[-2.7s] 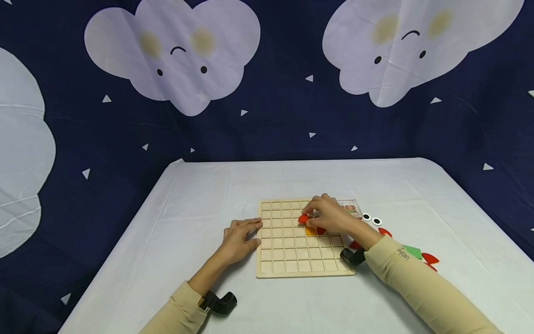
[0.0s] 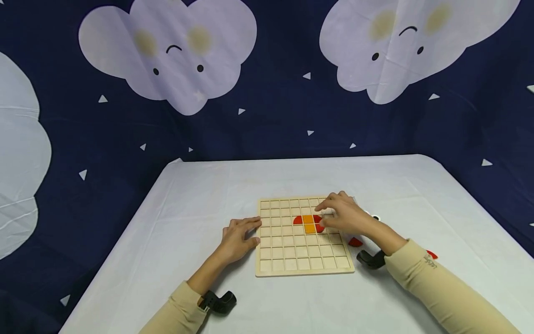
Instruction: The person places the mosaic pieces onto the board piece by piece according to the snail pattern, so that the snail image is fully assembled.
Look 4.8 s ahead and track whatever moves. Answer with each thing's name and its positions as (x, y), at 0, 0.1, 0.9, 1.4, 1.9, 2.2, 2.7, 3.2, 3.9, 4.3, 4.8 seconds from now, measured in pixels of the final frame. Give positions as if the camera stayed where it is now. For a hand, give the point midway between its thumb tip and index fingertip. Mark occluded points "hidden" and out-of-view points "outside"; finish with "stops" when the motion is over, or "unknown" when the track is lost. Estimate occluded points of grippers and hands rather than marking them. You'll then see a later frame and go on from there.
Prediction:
red quarter-circle mosaic piece: (355, 242) (355, 242) (355, 242) (356, 245) (349, 238) (329, 234) (302, 226) (299, 228) stops
right hand: (319, 218) (328, 220) (354, 244) (361, 248) (355, 240) (334, 236) (306, 230) (302, 232) (302, 230) (302, 231) (326, 225)

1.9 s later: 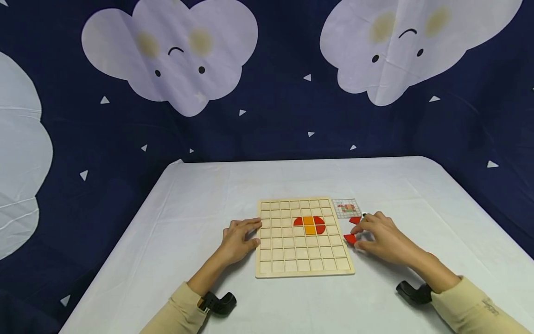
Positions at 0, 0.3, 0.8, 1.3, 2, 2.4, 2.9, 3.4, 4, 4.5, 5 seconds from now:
red quarter-circle mosaic piece: (350, 239) (330, 235) (302, 227) (299, 230) stops
green square mosaic piece: (402, 247) (402, 247) (402, 247) (402, 247) (402, 247) (402, 247) (402, 247) (402, 247) (402, 247) (402, 247) (376, 243)
right hand: (355, 242) (334, 237) (306, 231) (302, 233) (302, 231) (302, 232) (326, 226) (375, 233) (400, 248) (402, 250) (376, 245)

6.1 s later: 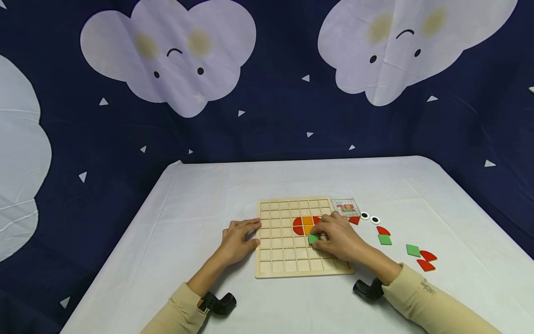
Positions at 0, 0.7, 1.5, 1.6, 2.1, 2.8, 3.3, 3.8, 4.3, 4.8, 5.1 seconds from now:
red quarter-circle mosaic piece: (383, 231) (383, 231) (383, 231) (383, 231) (383, 231) (383, 231) (382, 230) (374, 227) (335, 233) (323, 238) (323, 239)
right hand: (313, 241) (311, 243) (322, 234) (329, 232) (374, 226) (393, 233) (384, 231) (374, 230) (336, 236) (324, 240) (324, 241)

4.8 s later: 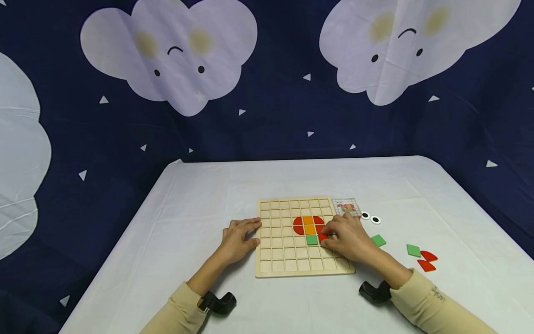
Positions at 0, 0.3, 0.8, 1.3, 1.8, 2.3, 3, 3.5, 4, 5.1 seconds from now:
green square mosaic piece: (379, 240) (379, 240) (379, 240) (379, 240) (380, 241) (380, 242) (339, 235) (307, 237) (299, 239) (300, 240)
right hand: (324, 240) (324, 241) (335, 236) (363, 237) (378, 244) (384, 244) (344, 238) (309, 239) (302, 241) (342, 235)

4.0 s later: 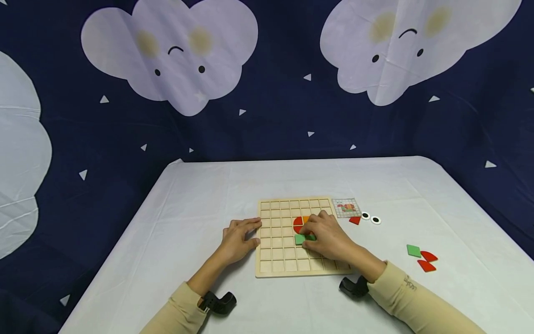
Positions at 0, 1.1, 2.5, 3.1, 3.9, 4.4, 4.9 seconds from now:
red quarter-circle mosaic piece: (429, 256) (429, 256) (429, 256) (417, 248) (391, 240) (391, 241) (364, 233)
right hand: (302, 241) (342, 235) (445, 260) (431, 256) (391, 243) (395, 244) (369, 235)

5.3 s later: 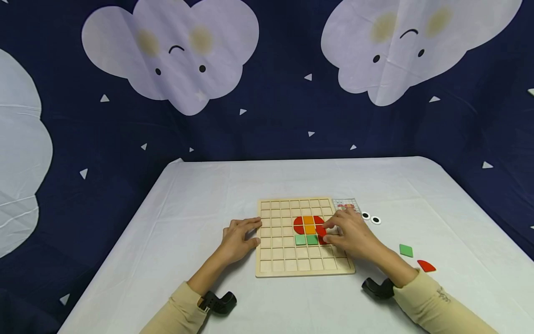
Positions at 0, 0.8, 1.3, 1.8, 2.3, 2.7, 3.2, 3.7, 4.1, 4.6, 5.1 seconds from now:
red quarter-circle mosaic piece: (321, 232) (289, 240) stops
green square mosaic piece: (406, 250) (406, 250) (406, 250) (406, 250) (406, 250) (406, 250) (406, 250) (406, 249) (386, 241) (331, 228) (296, 228)
right hand: (327, 235) (292, 243) (292, 243) (316, 236) (368, 233) (396, 242) (405, 251) (406, 252) (386, 242) (332, 230) (295, 230)

